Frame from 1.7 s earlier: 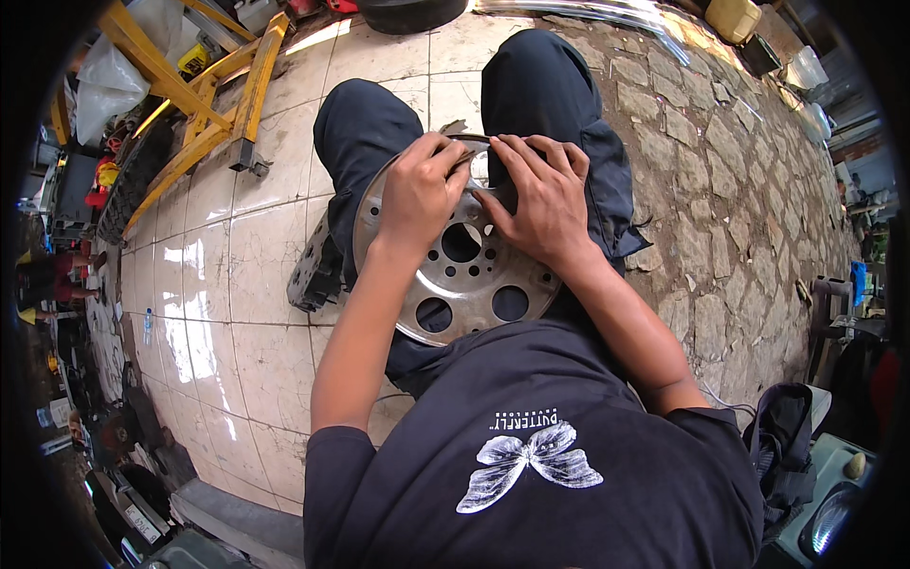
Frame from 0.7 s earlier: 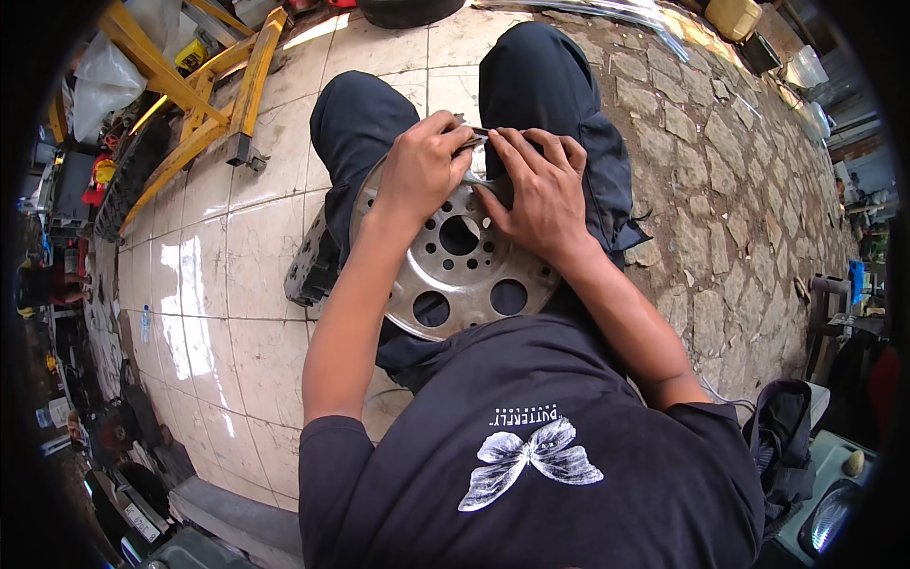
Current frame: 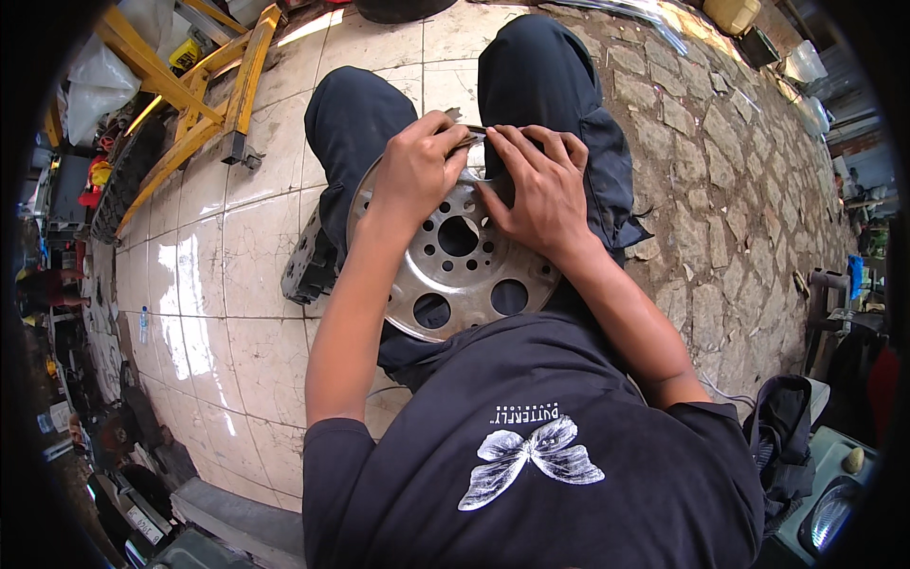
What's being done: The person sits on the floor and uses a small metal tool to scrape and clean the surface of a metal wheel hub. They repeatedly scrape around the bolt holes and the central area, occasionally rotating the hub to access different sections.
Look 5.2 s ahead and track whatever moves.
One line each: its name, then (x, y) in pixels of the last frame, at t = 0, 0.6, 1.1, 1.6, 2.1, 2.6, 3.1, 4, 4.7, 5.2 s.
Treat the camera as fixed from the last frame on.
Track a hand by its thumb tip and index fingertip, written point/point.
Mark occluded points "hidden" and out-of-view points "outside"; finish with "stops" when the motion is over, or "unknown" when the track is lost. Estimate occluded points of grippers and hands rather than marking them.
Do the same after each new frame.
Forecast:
small flat brown scraping piece: (464, 142) (459, 151) (452, 158) (450, 155) (450, 141) (449, 140) (453, 124) (446, 152) (456, 207) (480, 208)
left hand: (463, 149)/(466, 130) (461, 156)/(464, 138) (459, 161)/(455, 144) (462, 148)/(452, 140) (462, 139)/(451, 127) (461, 141)/(449, 127) (454, 135)/(445, 129) (456, 147)/(448, 141) (442, 189)/(443, 182) (464, 211)/(463, 197)

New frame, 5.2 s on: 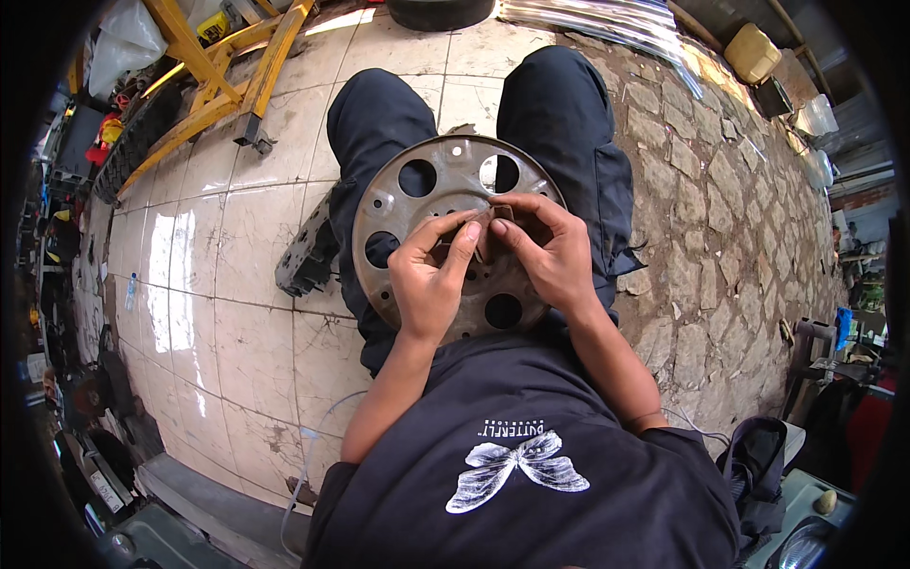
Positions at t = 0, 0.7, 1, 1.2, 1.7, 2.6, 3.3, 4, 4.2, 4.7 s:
small flat brown scraping piece: (488, 225) (484, 231) (489, 225) (491, 226) (520, 209) (490, 166) (493, 164) (495, 161) (491, 168) (486, 172)
left hand: (472, 225)/(473, 212) (476, 231)/(473, 220) (483, 232)/(483, 221) (483, 229)/(483, 220) (487, 213)/(479, 209) (483, 133)/(484, 128) stops
right hand: (496, 227)/(494, 201) (496, 238)/(498, 222) (501, 232)/(499, 211) (497, 242)/(491, 213) (519, 218)/(516, 196) (504, 157)/(495, 149) (503, 160)/(494, 156) (509, 159)/(495, 153) (507, 162)/(492, 157) (503, 165)/(491, 162)

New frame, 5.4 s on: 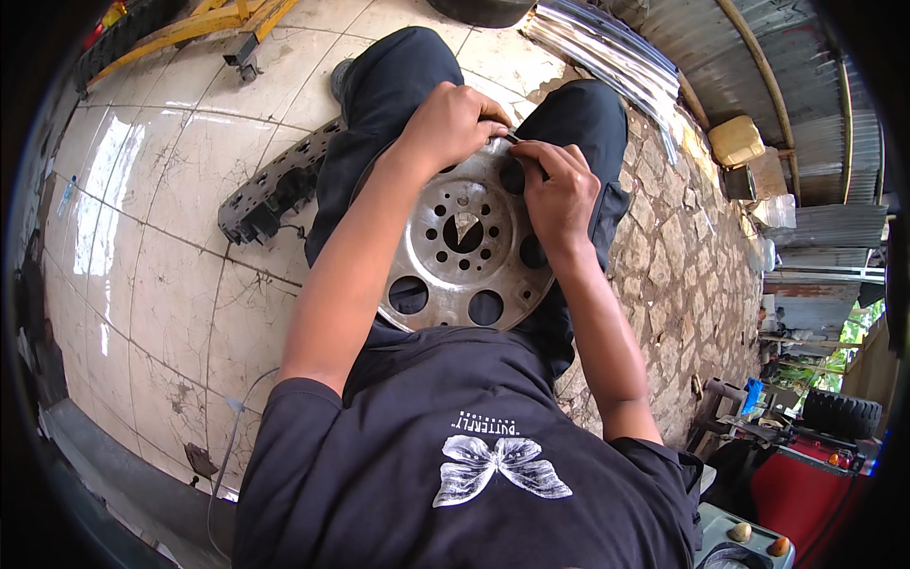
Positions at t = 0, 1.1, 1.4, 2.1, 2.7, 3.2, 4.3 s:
small flat brown scraping piece: (512, 148) (522, 158) (518, 162) (506, 157) (507, 160) (499, 165) (516, 182)
right hand: (522, 162)/(516, 154) (530, 161)/(526, 151) (524, 166)/(518, 156) (522, 162)/(519, 153) (523, 167)/(519, 160) (516, 168)/(509, 162) (528, 183)/(524, 175)

